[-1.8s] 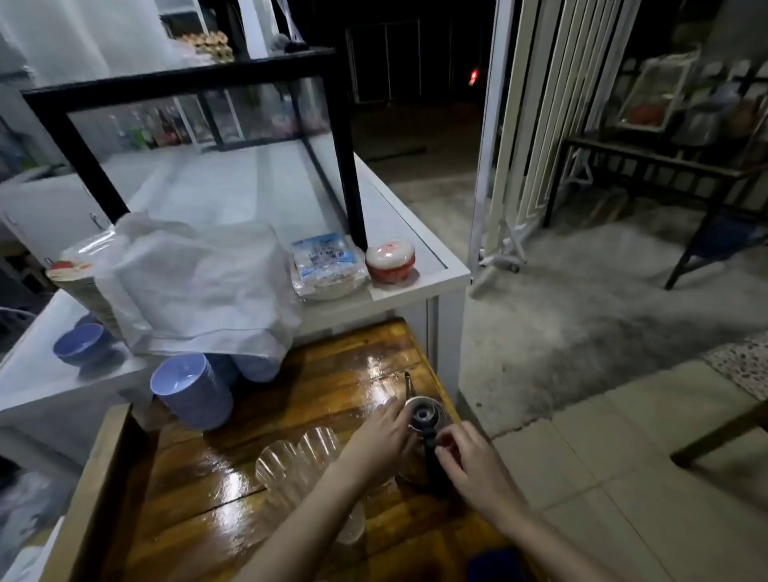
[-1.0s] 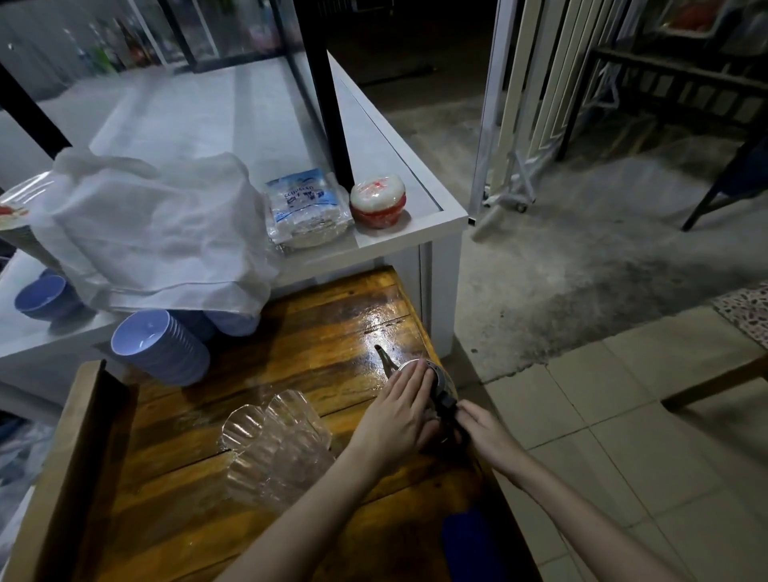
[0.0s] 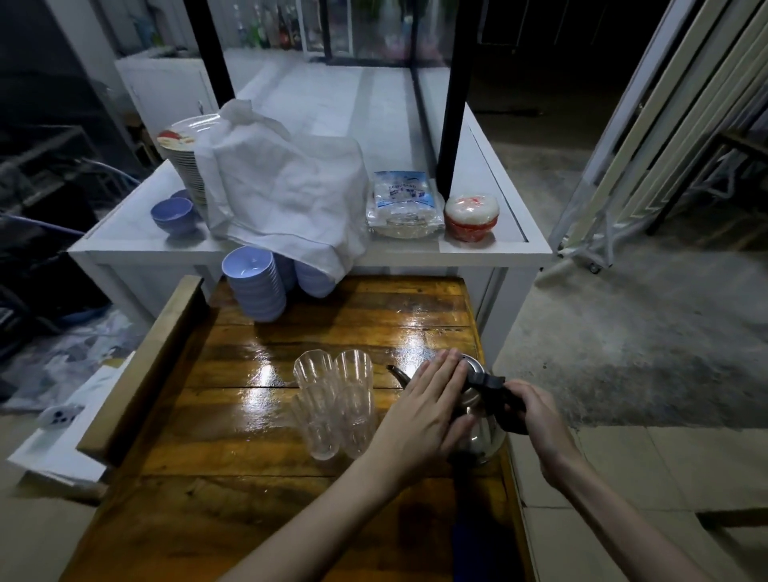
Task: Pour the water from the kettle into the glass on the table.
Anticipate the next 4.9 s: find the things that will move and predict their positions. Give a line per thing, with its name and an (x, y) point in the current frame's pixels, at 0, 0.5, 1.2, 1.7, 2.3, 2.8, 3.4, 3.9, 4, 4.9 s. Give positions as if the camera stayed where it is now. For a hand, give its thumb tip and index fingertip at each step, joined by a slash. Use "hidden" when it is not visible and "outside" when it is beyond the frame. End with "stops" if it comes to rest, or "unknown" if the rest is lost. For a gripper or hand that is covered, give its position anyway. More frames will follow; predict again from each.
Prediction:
steel kettle with black handle: (470, 412) (462, 434) (459, 428) (465, 422) (471, 414) (474, 404) (480, 396) (478, 393) (478, 393) (442, 373)
left hand: (471, 410)/(463, 357) (456, 429)/(438, 372) (439, 422)/(427, 368) (439, 413)/(427, 362) (441, 409)/(427, 358) (444, 404)/(427, 352) (445, 396)/(425, 346) (445, 395)/(423, 344) (446, 394)/(424, 344) (416, 367)/(398, 320)
right hand: (508, 382)/(489, 396) (489, 387)/(476, 408) (478, 371)/(475, 398) (476, 365)/(478, 395) (475, 356)/(479, 387) (476, 346)/(487, 378) (479, 335)/(492, 364) (477, 331)/(488, 363) (477, 331)/(489, 364) (448, 309)/(456, 341)

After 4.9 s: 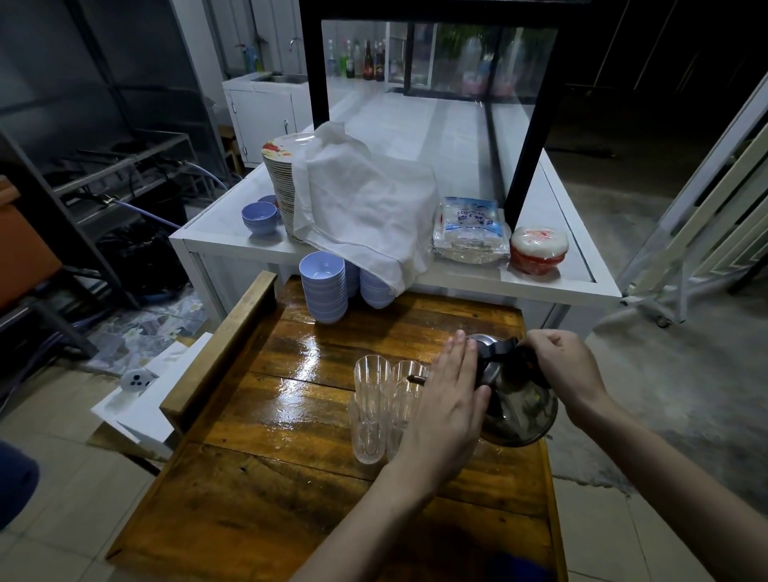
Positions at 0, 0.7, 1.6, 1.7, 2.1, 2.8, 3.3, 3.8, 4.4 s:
steel kettle with black handle: (509, 394) (489, 382) (492, 382) (492, 380) (490, 376) (488, 373) (504, 389) (516, 366) (514, 362)
left hand: (484, 382)/(471, 335) (457, 381)/(438, 335) (459, 383)/(440, 338) (459, 383)/(439, 338) (456, 377)/(436, 335) (454, 377)/(435, 332) (485, 363)/(474, 324) (485, 358)/(471, 317) (481, 357)/(465, 319)
right hand: (520, 332)/(524, 365) (486, 321)/(495, 353) (487, 321)/(495, 351) (487, 320)/(491, 349) (483, 313)/(482, 340) (483, 313)/(489, 344) (523, 330)/(516, 355) (522, 310)/(530, 339) (511, 303)/(519, 332)

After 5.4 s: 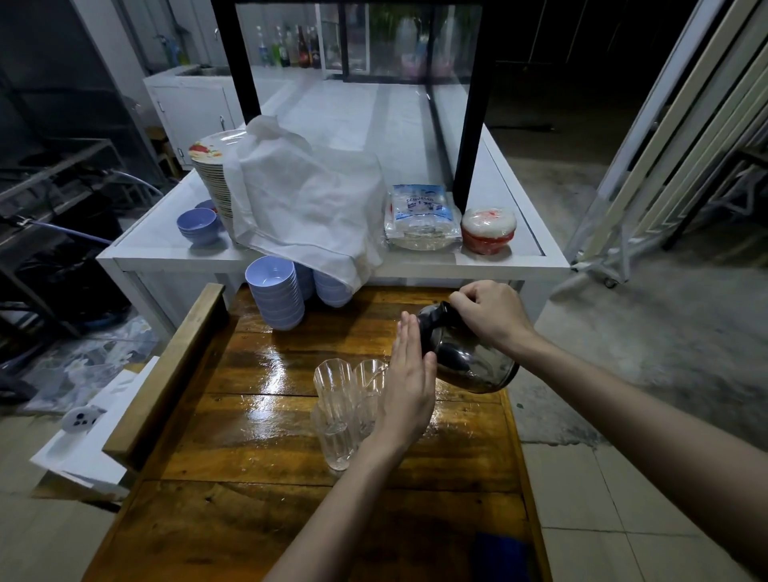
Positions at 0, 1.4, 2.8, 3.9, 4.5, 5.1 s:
steel kettle with black handle: (466, 350) (464, 345) (417, 334) (402, 320) (396, 316) (387, 316)
left hand: (431, 349)/(413, 313) (429, 348)/(413, 311) (379, 336)/(357, 303) (372, 339)/(343, 310) (368, 336)/(336, 307) (361, 336)/(327, 308)
right hand: (452, 292)/(464, 320) (447, 292)/(458, 313) (394, 280)/(402, 301) (369, 278)/(391, 294) (362, 275)/(385, 289) (350, 274)/(372, 290)

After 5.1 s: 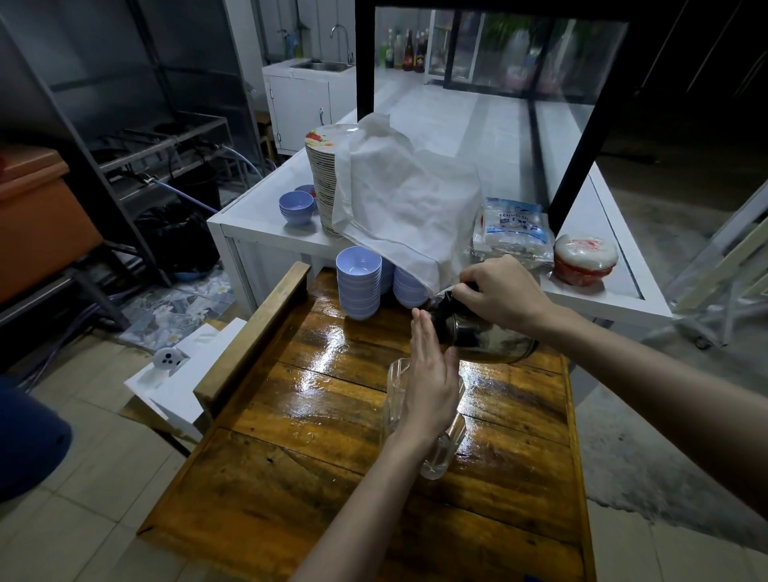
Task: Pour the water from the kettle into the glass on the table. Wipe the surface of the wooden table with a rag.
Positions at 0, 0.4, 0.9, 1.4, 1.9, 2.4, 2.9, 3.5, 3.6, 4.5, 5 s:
steel kettle with black handle: (480, 329) (477, 326) (475, 326) (496, 346) (539, 401) (541, 440) (541, 433) (535, 424) stops
blue rag: outside outside outside outside outside outside outside outside outside (468, 549) (434, 525)
left hand: (455, 344)/(424, 309) (451, 345)/(418, 311) (452, 346)/(418, 313) (463, 340)/(447, 303) (550, 378)/(547, 342) (561, 428)/(562, 393) (558, 432)/(564, 396) (387, 558)/(393, 520) (345, 565)/(348, 521) (280, 493)/(269, 455) (281, 492)/(270, 453)
right hand: (455, 280)/(474, 300) (449, 282)/(474, 295) (447, 287)/(473, 300) (490, 288)/(496, 316) (585, 375)/(570, 383) (592, 433)/(581, 431) (594, 435)/(583, 437) outside outside (468, 533)/(513, 515) (445, 511)/(475, 498)

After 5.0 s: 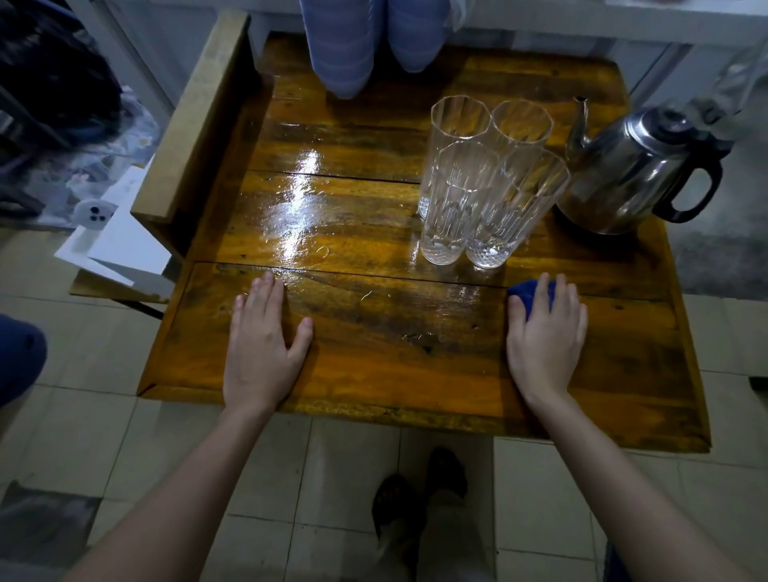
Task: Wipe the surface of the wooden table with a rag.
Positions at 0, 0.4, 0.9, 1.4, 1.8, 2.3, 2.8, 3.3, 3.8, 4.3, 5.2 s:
blue rag: (535, 301) (519, 352) (511, 308) (410, 320) (401, 354) (519, 338) (357, 334) (428, 356) (335, 300) (233, 289) (308, 243)
left hand: (309, 316)/(279, 278) (308, 317)/(279, 279) (306, 316)/(277, 279) (306, 315)/(277, 278) (308, 315)/(279, 278) (306, 316)/(276, 278) (305, 315)/(278, 278) (265, 316)/(237, 283) (265, 317)/(238, 285) (226, 310)/(211, 280) (230, 310)/(217, 281)
right hand: (519, 295)/(549, 276) (509, 365)/(520, 327) (494, 309)/(523, 287) (400, 329)/(416, 293) (395, 373)/(396, 332) (516, 351)/(526, 316) (363, 345)/(373, 301) (440, 368)/(449, 326) (349, 310)/(373, 264) (243, 319)/(239, 273) (322, 258)/(336, 221)

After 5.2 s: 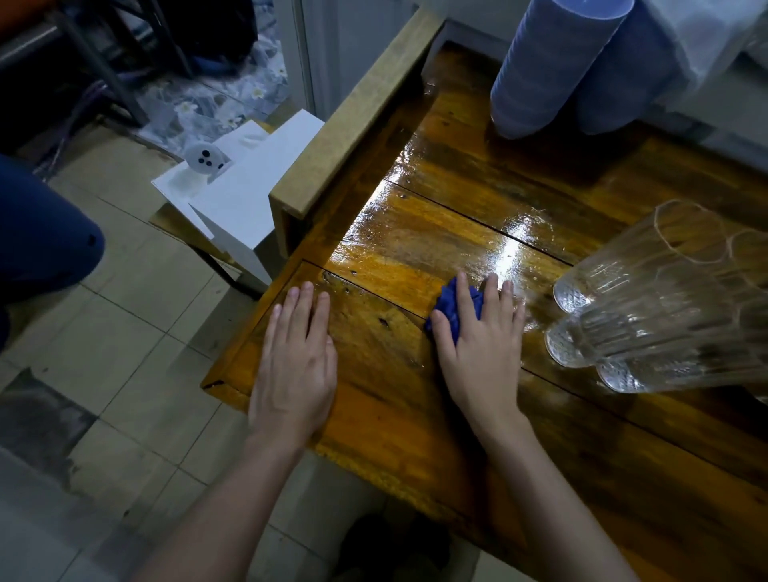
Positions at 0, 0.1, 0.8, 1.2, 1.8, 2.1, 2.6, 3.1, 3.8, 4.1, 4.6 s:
blue rag: (458, 311) (457, 325) (383, 306) (483, 268) (404, 417) (513, 433) (395, 324) (459, 298) (391, 323) (477, 349) (376, 284)
right hand: (439, 310)/(465, 273) (432, 332)/(461, 293) (356, 307)/(364, 268) (467, 265)/(486, 234) (387, 425)/(397, 371) (499, 430)/(518, 381) (355, 333)/(383, 290) (436, 299)/(475, 258) (372, 338)/(394, 298) (459, 358)/(494, 315) (352, 292)/(378, 250)

